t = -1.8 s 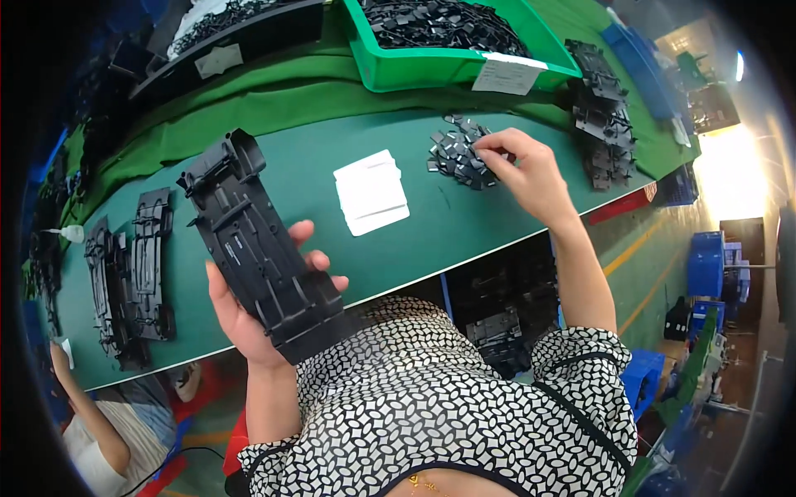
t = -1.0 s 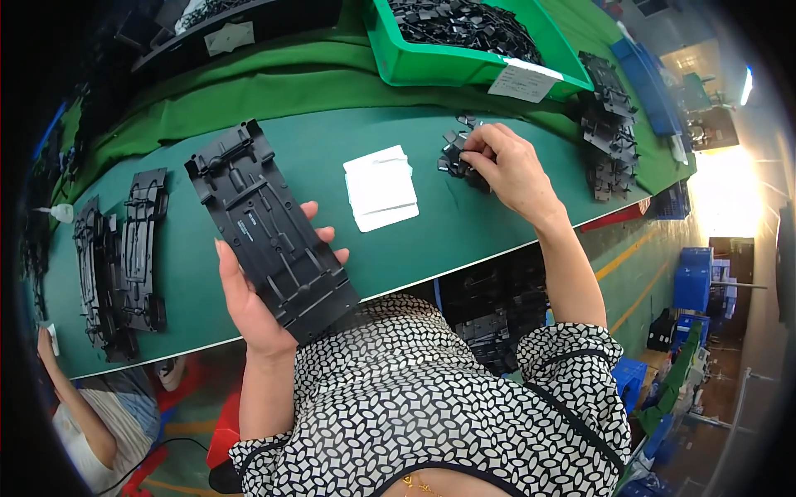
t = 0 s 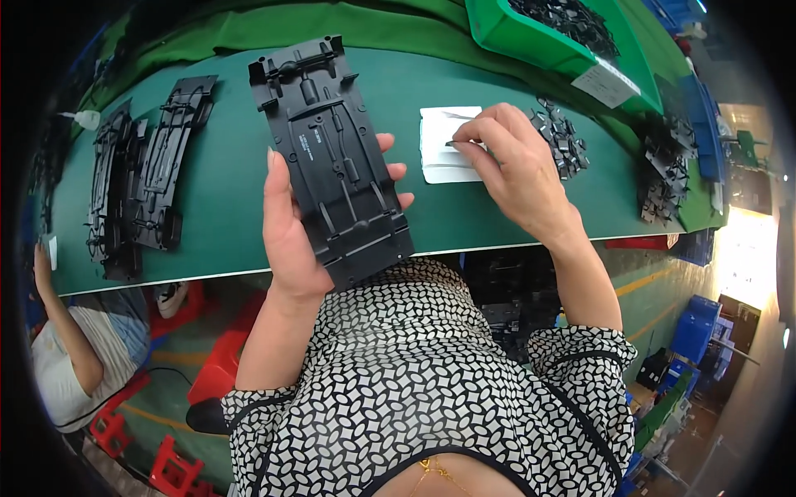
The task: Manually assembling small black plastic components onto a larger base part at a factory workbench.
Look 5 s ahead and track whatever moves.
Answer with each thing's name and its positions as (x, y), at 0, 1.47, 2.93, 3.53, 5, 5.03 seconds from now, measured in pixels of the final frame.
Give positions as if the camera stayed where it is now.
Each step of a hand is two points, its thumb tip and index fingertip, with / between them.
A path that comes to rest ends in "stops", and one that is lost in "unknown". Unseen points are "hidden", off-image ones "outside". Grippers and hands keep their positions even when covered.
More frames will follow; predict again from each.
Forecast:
black plastic toy car chassis: hidden hidden (335, 163) (333, 157) (321, 161) (318, 162)
small black plastic tab: (451, 144) (451, 131) (486, 133) (421, 233) (409, 244) (408, 245)
right hand: (469, 143)/(470, 137) (467, 135)/(467, 132) (499, 131)/(506, 138) (450, 247)/(441, 230) (433, 265)/(430, 274) (428, 268)/(425, 282)

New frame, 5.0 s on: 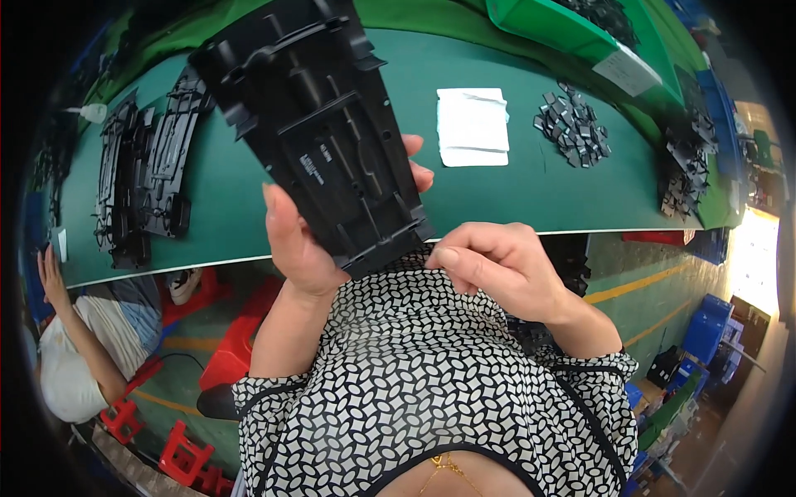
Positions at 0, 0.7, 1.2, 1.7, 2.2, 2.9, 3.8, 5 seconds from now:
small black plastic tab: hidden hidden hidden hidden (580, 165) (555, 138) (474, 112) (468, 113)
left hand: (232, 192)/(371, 114) (221, 210)/(365, 125) (241, 211)/(370, 133) (241, 161)/(332, 100) (252, 154)/(344, 103) (255, 153)/(355, 105) (266, 148)/(371, 109) unknown
right hand: (443, 256)/(440, 271) (422, 242)/(415, 274) (423, 240)/(412, 269) (583, 180)/(580, 173) (581, 170)/(588, 165) (565, 148)/(567, 135) (489, 114)/(486, 106) (480, 110)/(486, 106)

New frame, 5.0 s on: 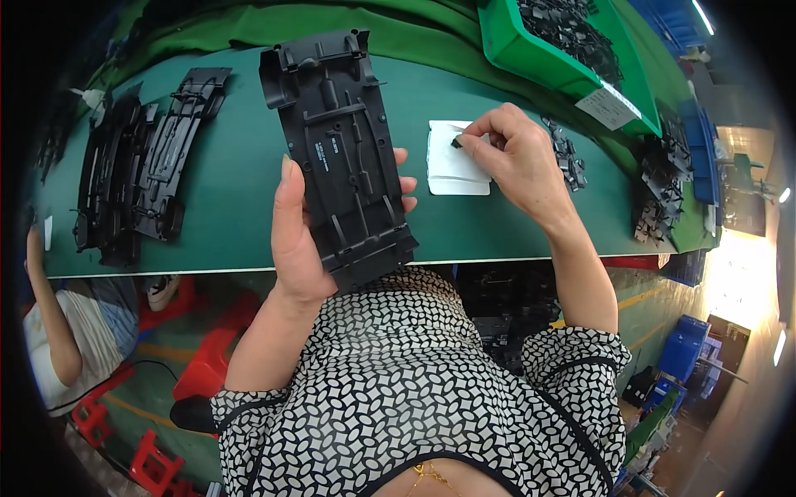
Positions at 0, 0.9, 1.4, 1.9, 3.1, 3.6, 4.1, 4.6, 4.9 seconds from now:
black plastic toy car chassis: hidden hidden (341, 158) (332, 164) (322, 177) (320, 179) (285, 192) (298, 190) (288, 193)
small black plastic tab: hidden hidden (413, 243) (413, 240) hidden hidden (389, 217) (392, 219) (383, 222)
small black plastic tab: (456, 143) (456, 148) (465, 150) (480, 164) (362, 274) (353, 275) (352, 281) (358, 280) (350, 280)
right hand: (468, 141)/(473, 137) (477, 157)/(477, 153) (485, 159)/(481, 154) (493, 163)/(492, 163) (398, 290)/(376, 273) (392, 291)/(367, 276) (384, 291)/(376, 310) (376, 280)/(367, 300) (367, 279)/(361, 302)

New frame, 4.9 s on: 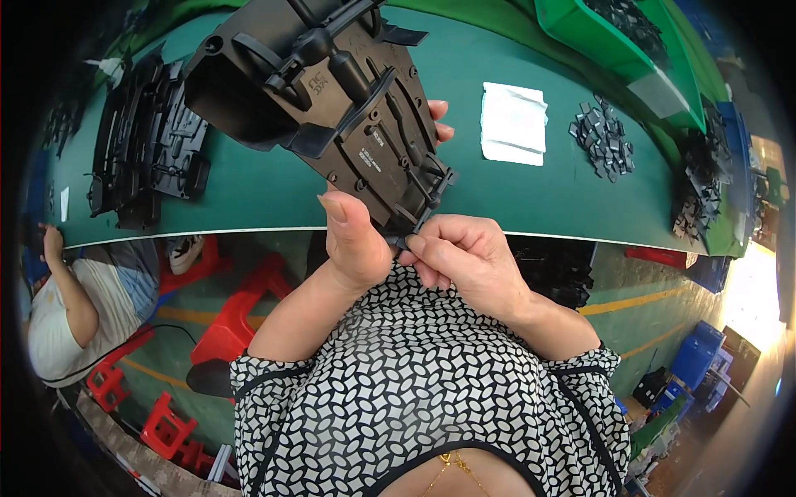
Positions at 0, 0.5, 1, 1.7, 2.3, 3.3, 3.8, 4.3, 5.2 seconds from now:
black plastic toy car chassis: (357, 124) (343, 123) (403, 130) (713, 186) (723, 150) (723, 157) stops
black plastic toy car chassis: (183, 140) (183, 140) (183, 140) (183, 140) (208, 78) (376, 71) (420, 104) (390, 113) (384, 115)
left hand: (303, 210)/(396, 85) (265, 145)/(369, 74) (340, 153)/(424, 93) (386, 121)/(373, 62) (237, 102)/(211, 65) (339, 198)/(140, 146) (289, 103)/(356, 47) (302, 100)/(400, 62) (309, 105)/(393, 68)
right hand: (417, 242)/(406, 266) (461, 239)/(486, 191) (434, 269)/(512, 150) (730, 184)/(726, 174) (742, 173)/(744, 162) (495, 181)/(492, 188) (448, 222)/(440, 232) (607, 160)/(606, 146) (607, 168)/(599, 146)

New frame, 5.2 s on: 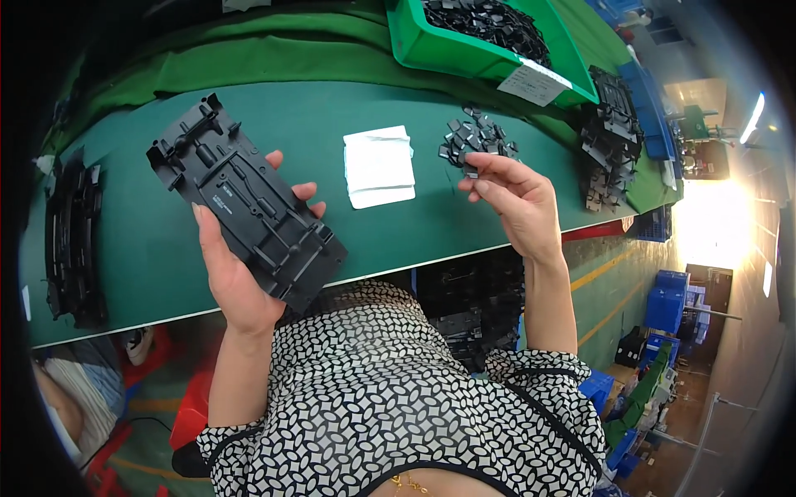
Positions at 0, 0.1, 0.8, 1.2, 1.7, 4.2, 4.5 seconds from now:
small black plastic tab: (471, 175) (473, 175) (430, 160) (393, 151) (378, 159) (379, 150) (380, 153)
left hand: (191, 210)/(254, 154) (194, 207)/(258, 153) (197, 207)/(265, 156) (192, 204)/(274, 157) (200, 204)/(275, 156) (198, 203)/(281, 161) unknown
right hand: (482, 180)/(468, 160) (482, 179)/(470, 160) (441, 165)/(438, 157) (411, 152)/(408, 143) (389, 155)/(388, 148) (391, 150)/(396, 145) (394, 152)/(399, 147)

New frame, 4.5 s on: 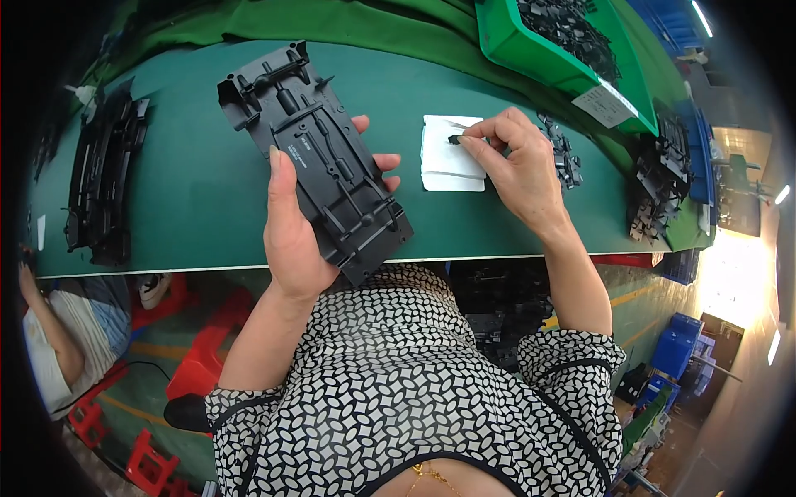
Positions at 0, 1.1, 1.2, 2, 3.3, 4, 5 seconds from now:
black plastic toy car chassis: (316, 160) (316, 160) (316, 160) (316, 161) (314, 158) (316, 157) (295, 167)
small black plastic tab: (455, 139) (451, 136) (451, 136) (461, 138) (410, 224) (408, 231) (414, 233)
right hand: (470, 142)/(474, 137) (468, 141)/(471, 137) (467, 141)/(470, 137) (482, 146)/(483, 140) (441, 245)/(434, 229) (439, 256)/(430, 241) (433, 261)/(430, 263)

